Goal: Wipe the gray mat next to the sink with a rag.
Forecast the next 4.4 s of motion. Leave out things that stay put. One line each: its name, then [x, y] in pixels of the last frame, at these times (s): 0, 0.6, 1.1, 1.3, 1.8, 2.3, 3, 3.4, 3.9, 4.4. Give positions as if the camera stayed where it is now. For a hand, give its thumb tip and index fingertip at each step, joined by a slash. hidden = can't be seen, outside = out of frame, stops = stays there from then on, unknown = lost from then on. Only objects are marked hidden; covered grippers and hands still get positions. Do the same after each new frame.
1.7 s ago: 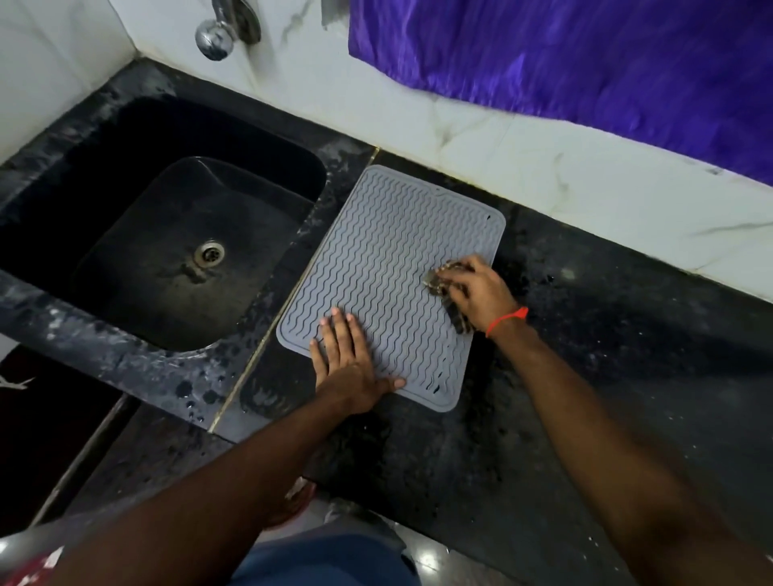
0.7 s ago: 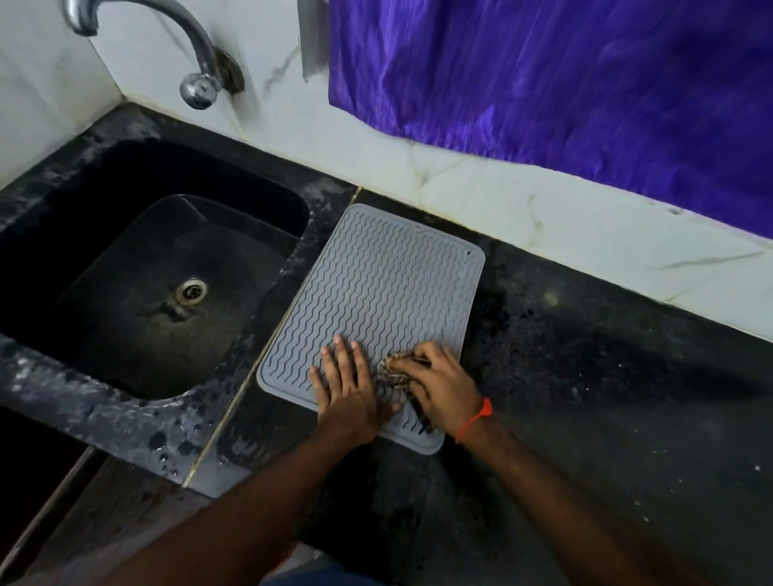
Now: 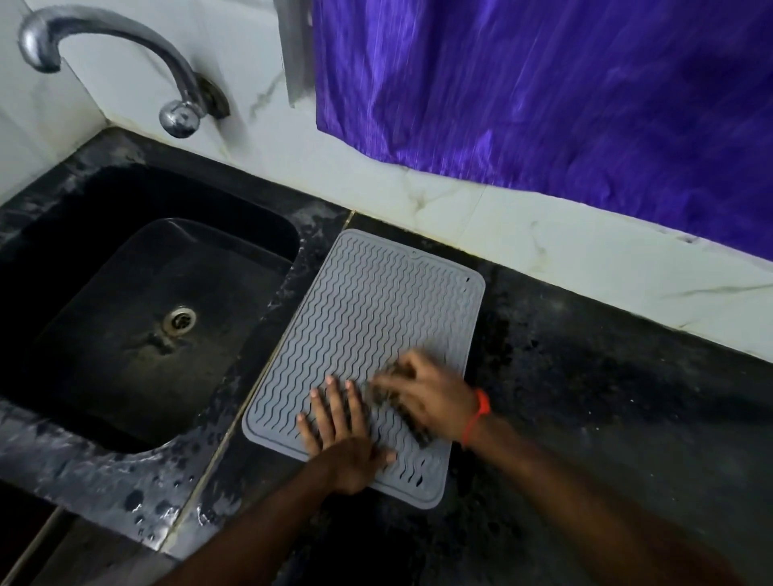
brown checkered rag: [399, 398] [438, 295] [460, 286] [467, 370] [432, 465] [458, 372] [436, 501] [426, 496] [449, 479] [457, 379]
left hand: [399, 444]/[345, 384] [401, 444]/[349, 383] [401, 435]/[350, 374] [401, 436]/[348, 373] [420, 465]/[353, 396] [423, 477]/[357, 398] [402, 465]/[368, 398] [390, 433]/[368, 399] [433, 492]/[358, 396] [427, 495]/[356, 394]
right hand: [380, 400]/[373, 378] [441, 282]/[429, 265] [466, 277]/[469, 256] [472, 361]/[470, 329] [440, 478]/[421, 451] [462, 373]/[451, 349] [438, 503]/[421, 482] [419, 502]/[403, 485] [453, 461]/[435, 434] [457, 387]/[449, 374]

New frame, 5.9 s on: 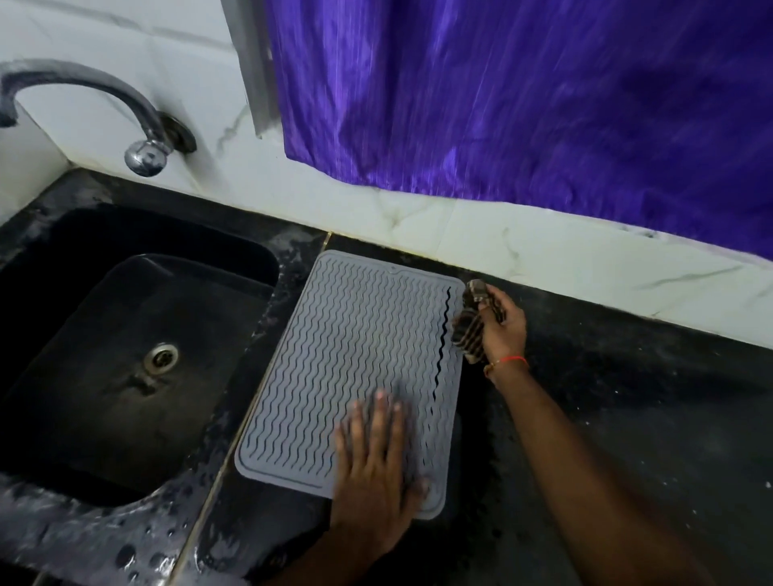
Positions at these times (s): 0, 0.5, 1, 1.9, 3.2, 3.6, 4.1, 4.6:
brown checkered rag: [473, 320] [466, 390] [463, 322] [496, 352] [453, 365] [464, 330] [448, 311] [453, 323]
left hand: [436, 481]/[398, 414] [443, 471]/[446, 420] [435, 475]/[441, 429] [433, 542]/[423, 510] [435, 479]/[452, 424] [439, 471]/[454, 423] stops
right hand: [480, 307]/[482, 293] [471, 376]/[454, 354] [467, 328]/[456, 314] [486, 333]/[481, 316] [456, 374]/[444, 357] [468, 317]/[453, 297] [447, 305]/[433, 295] [456, 322]/[443, 304]

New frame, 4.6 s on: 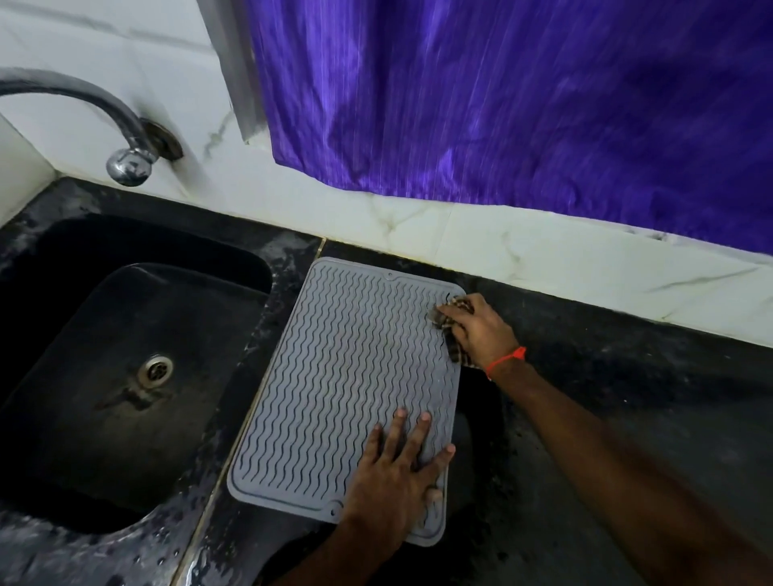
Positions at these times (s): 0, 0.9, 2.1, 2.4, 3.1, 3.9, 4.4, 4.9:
brown checkered rag: [453, 327] [450, 351] [241, 476] [292, 380] [302, 423] [249, 473] [247, 425] [240, 415]
left hand: [440, 485]/[453, 438] [421, 479]/[428, 456] [277, 561]/[263, 484] [279, 572]/[266, 485] stops
right hand: [455, 326]/[441, 308] [439, 333]/[441, 322] [269, 482]/[235, 473] [299, 380]/[283, 365] [340, 383]/[307, 367] [262, 503]/[239, 491] [269, 443]/[238, 438] [261, 432]/[234, 426]

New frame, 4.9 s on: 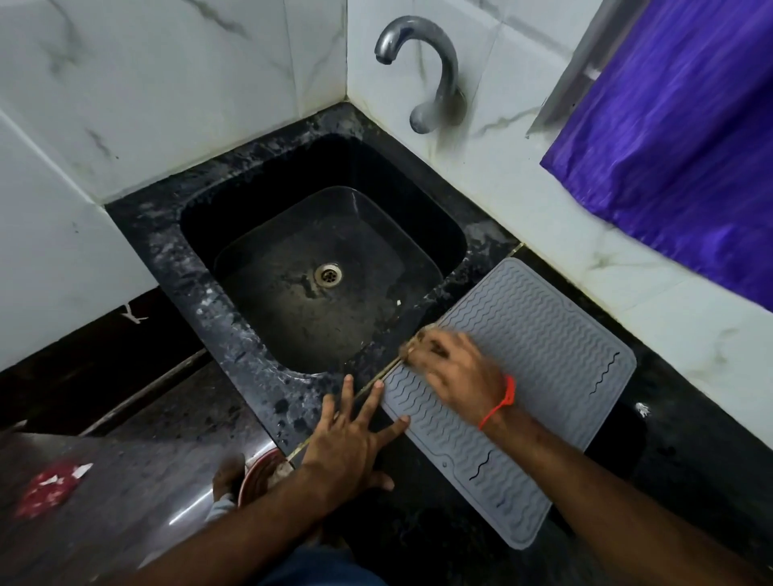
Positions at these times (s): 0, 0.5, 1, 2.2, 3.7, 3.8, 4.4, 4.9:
brown checkered rag: [419, 347] [490, 298] [499, 279] [535, 279] [532, 272] [533, 273] [468, 368] [548, 291]
right hand: [428, 368]/[411, 352] [491, 317]/[483, 302] [501, 290]/[487, 274] [542, 286]/[534, 270] [540, 282]/[528, 267] [534, 283]/[522, 268] [469, 389]/[458, 370] [551, 298]/[546, 284]

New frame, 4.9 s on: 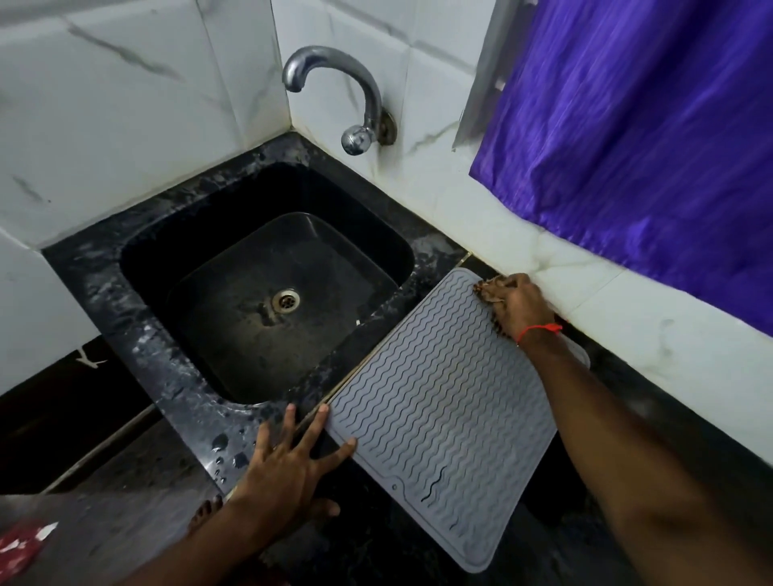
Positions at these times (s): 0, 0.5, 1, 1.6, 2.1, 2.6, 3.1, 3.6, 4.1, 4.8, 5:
brown checkered rag: [494, 298] [384, 449] [491, 309] [386, 457] [482, 330] [433, 398] [417, 432] [519, 308] [413, 472] [524, 327] [521, 328]
left hand: [341, 503]/[357, 433] [344, 489]/[355, 433] [348, 489]/[357, 429] [360, 522]/[383, 458] [360, 542]/[389, 461] [364, 523]/[388, 454] [363, 565]/[401, 477] [362, 559]/[400, 476] [377, 554]/[413, 480] [376, 570]/[417, 482] [375, 567]/[416, 484]
right hand: [497, 304]/[492, 291] [388, 477]/[376, 458] [486, 316]/[497, 301] [391, 485]/[377, 467] [477, 335]/[485, 315] [437, 400]/[430, 392] [405, 459]/[405, 432] [519, 310]/[517, 301] [408, 490]/[399, 477] [526, 325]/[530, 315] [527, 328]/[525, 314]

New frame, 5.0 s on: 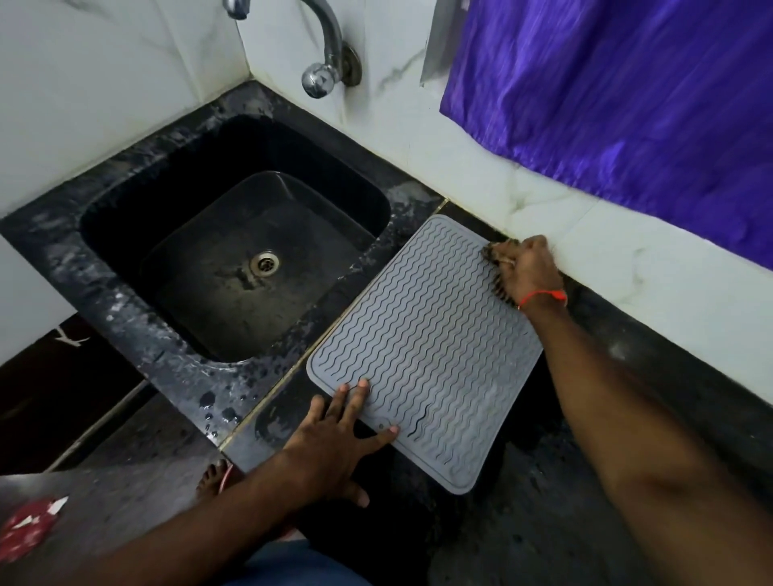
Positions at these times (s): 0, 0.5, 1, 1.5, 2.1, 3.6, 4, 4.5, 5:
brown checkered rag: [500, 266] [410, 431] [526, 307] [427, 421] [502, 289] [405, 405] [495, 326] [467, 363] [470, 398]
left hand: [368, 492]/[402, 417] [376, 485]/[399, 423] [367, 494]/[402, 429] [387, 489]/[413, 421] [391, 501]/[416, 426] [388, 477]/[410, 419] [386, 479]/[412, 418] [386, 479]/[410, 418] [381, 470]/[410, 418]
right hand: [506, 265]/[504, 252] [406, 444]/[395, 427] [530, 307]/[539, 293] [427, 437]/[412, 420] [499, 293]/[498, 282] [406, 415]/[398, 396] [496, 325]/[491, 310] [464, 365]/[461, 353] [470, 410]/[460, 390]

